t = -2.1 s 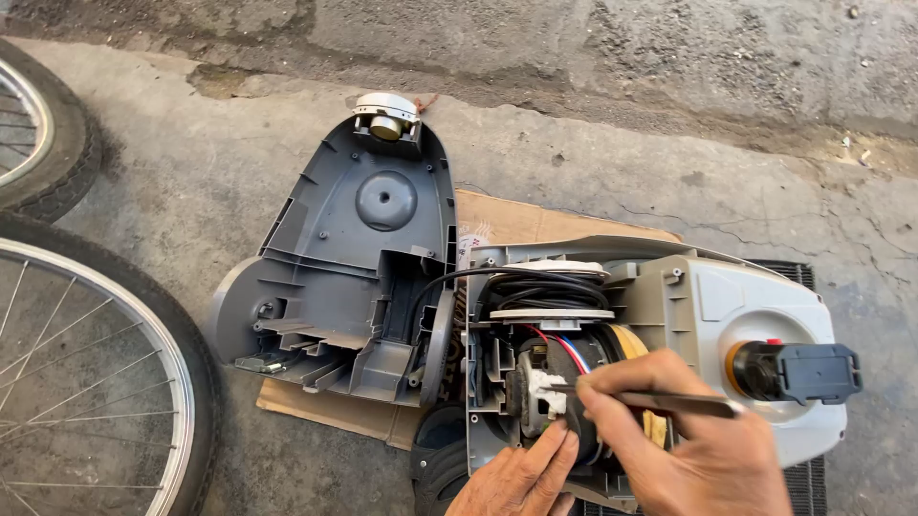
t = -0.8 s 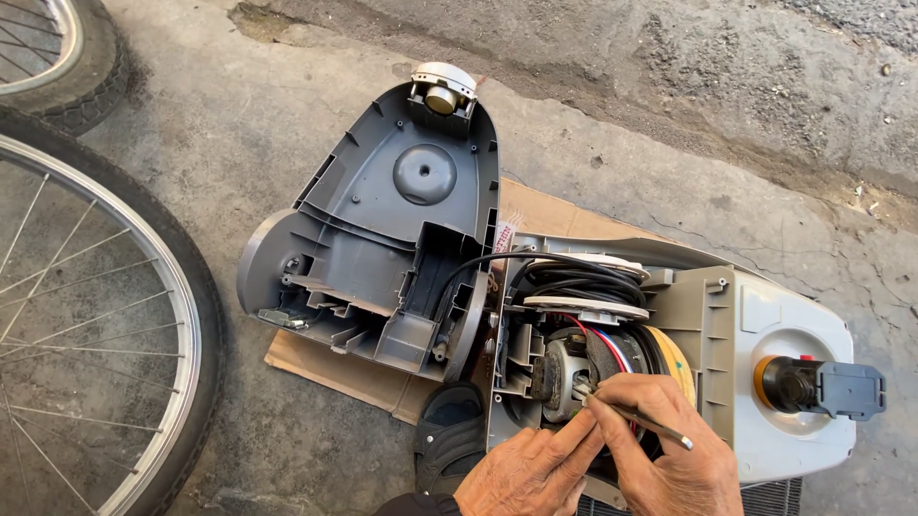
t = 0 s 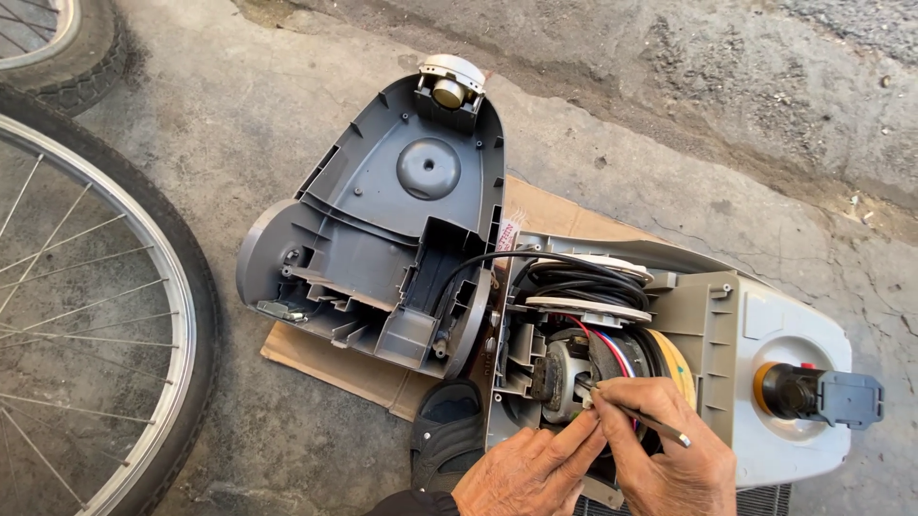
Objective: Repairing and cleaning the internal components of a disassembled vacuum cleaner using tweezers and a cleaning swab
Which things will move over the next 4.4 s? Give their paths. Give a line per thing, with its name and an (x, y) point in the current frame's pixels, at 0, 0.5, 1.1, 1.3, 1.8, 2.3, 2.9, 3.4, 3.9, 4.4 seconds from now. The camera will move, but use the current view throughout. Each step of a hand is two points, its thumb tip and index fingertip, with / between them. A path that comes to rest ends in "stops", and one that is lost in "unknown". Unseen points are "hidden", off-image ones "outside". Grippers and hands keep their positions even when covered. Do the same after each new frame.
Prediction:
metal tweezers: (637, 414) (648, 408) (640, 386) (646, 388) (638, 400) (628, 419) (638, 404) (646, 413) (636, 420) (631, 407)
right hand: (606, 397)/(601, 399) (612, 397)/(609, 399) (606, 389)/(601, 394) (611, 385)/(606, 387) (605, 400)/(600, 399) (597, 419)/(593, 414) (608, 401)/(601, 393) (611, 420)/(604, 398) (604, 418)/(597, 398) (604, 409)/(598, 397)

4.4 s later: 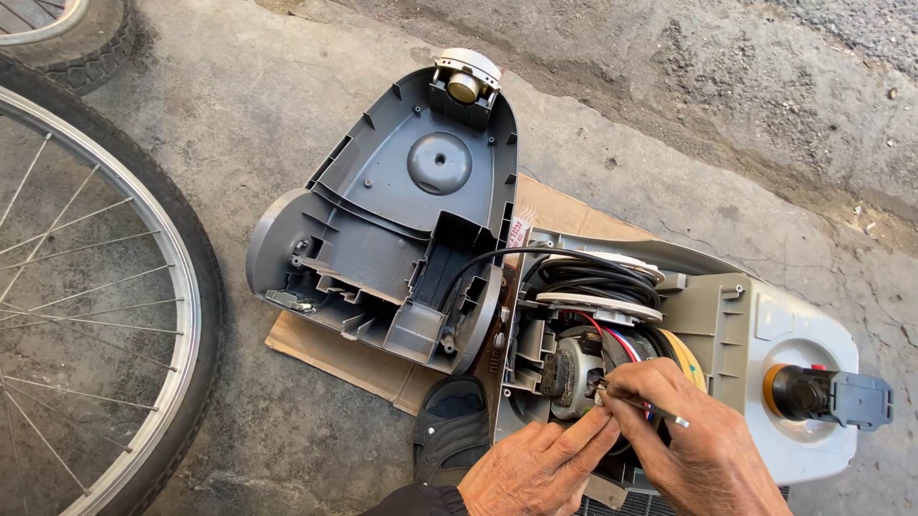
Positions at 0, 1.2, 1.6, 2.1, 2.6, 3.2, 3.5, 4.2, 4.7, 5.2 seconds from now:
metal tweezers: (643, 404) (639, 387) (647, 395) (670, 407) (654, 401) (649, 406) (657, 398) (643, 400) (634, 396) (653, 393)

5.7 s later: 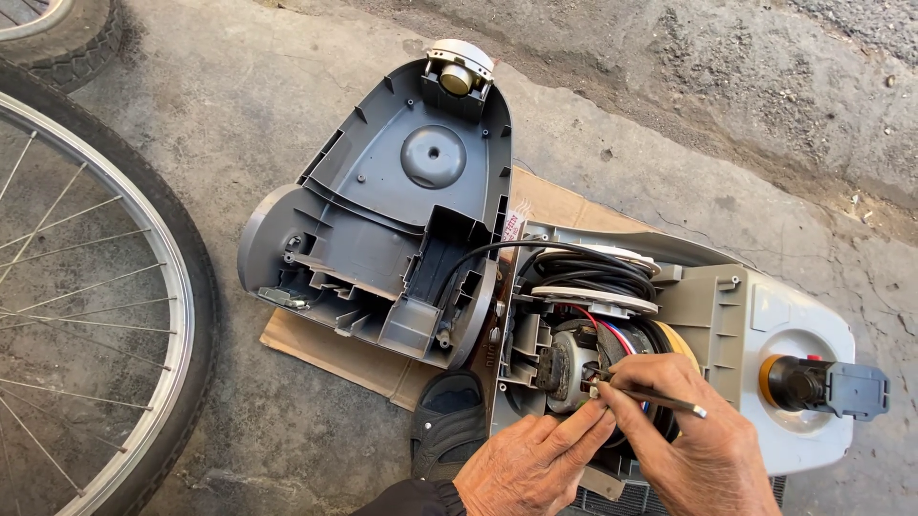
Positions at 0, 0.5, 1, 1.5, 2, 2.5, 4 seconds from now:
metal tweezers: (650, 397) (648, 392) (654, 392) (670, 409) (791, 422) (761, 486) hidden
white tissue swab: hidden hidden hidden (588, 380) (651, 385) (683, 449) outside
left hand: (573, 464)/(607, 420) (571, 464)/(608, 418) (575, 461)/(609, 419) (571, 457)/(607, 418) (572, 449)/(606, 413) outside/(824, 474) outside
right hand: (613, 392)/(614, 385) (618, 384)/(616, 374) (618, 387)/(615, 385) (630, 394)/(629, 389) (786, 418)/(790, 419) (778, 472)/(768, 483) unknown

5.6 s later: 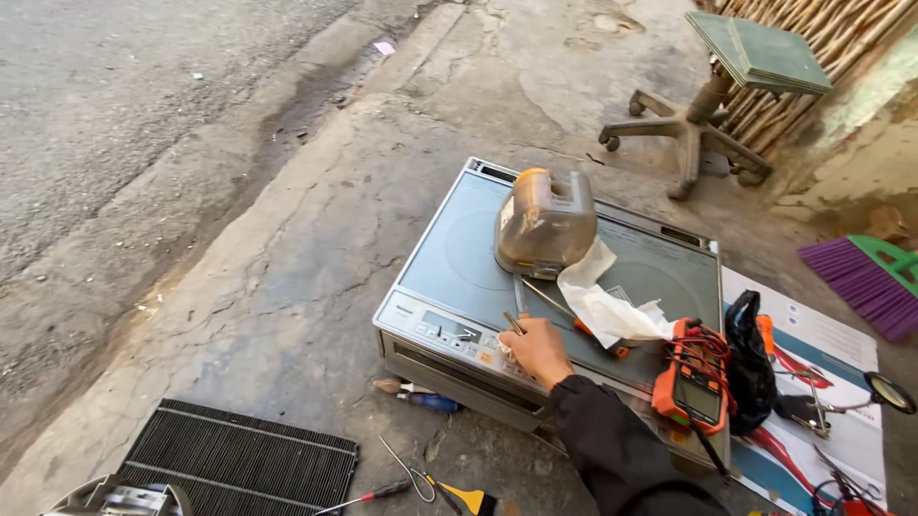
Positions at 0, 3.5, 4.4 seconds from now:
small yellow brush: (468, 499) (393, 442) outside
left hand: (323, 497)/(308, 464) outside outside
right hand: (502, 337)/(511, 350) (396, 402)/(420, 419) outside

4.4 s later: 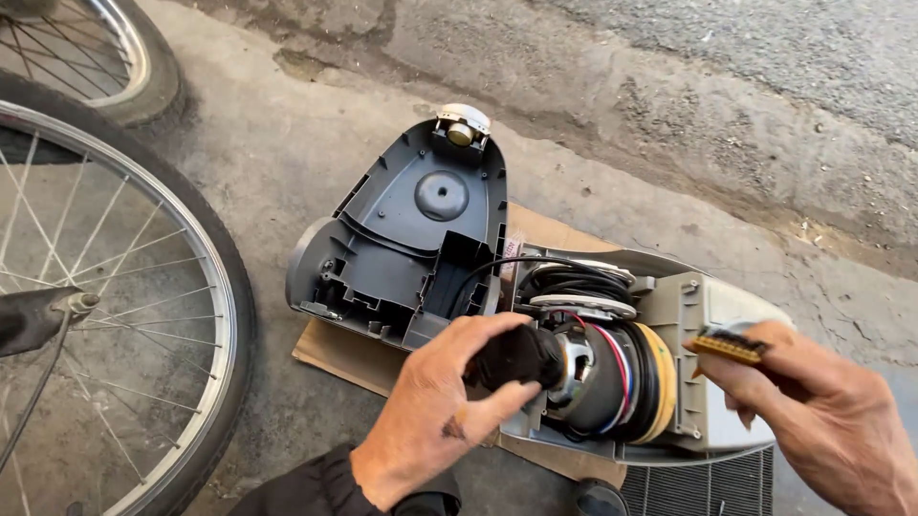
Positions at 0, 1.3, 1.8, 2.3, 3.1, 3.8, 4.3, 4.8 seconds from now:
black headlamp with orange rim: (514, 360) (530, 353) (526, 342) (547, 336) (546, 337) (559, 342) (572, 335) (571, 329)
small yellow brush: (727, 345) (595, 348) (602, 342) (596, 346) hidden hidden hidden hidden
left hand: (531, 390)/(528, 320) (529, 386)/(530, 322) (542, 358)/(518, 312) (566, 353)/(542, 304) (563, 355)/(544, 303) (574, 361)/(566, 291) (587, 354)/(574, 280) (588, 350)/(566, 271)
right hand: (710, 369)/(695, 356) (599, 365)/(585, 350) (603, 362)/(590, 340) (604, 369)/(593, 350) (608, 373)/(595, 351) (627, 368)/(584, 359) (599, 375)/(578, 360) (609, 369)/(595, 365)

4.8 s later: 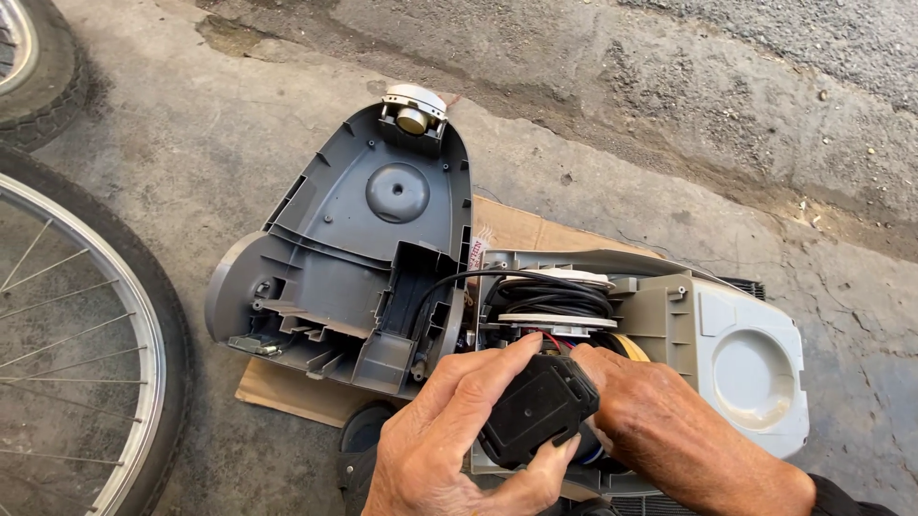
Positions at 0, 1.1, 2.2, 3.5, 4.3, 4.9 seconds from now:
black headlamp with orange rim: (536, 410) (542, 406) (605, 418) (586, 416) (582, 407) (563, 405)
left hand: (559, 433)/(529, 335) (563, 426)/(539, 333) (618, 429)/(617, 333) (604, 441)/(596, 332) (604, 420)/(581, 322) (594, 419)/(561, 320)
right hand: (591, 412)/(574, 409) (580, 415)/(554, 394) (569, 398)/(549, 382) (568, 390)/(566, 395) (585, 403)/(565, 401) (593, 416)/(565, 396)

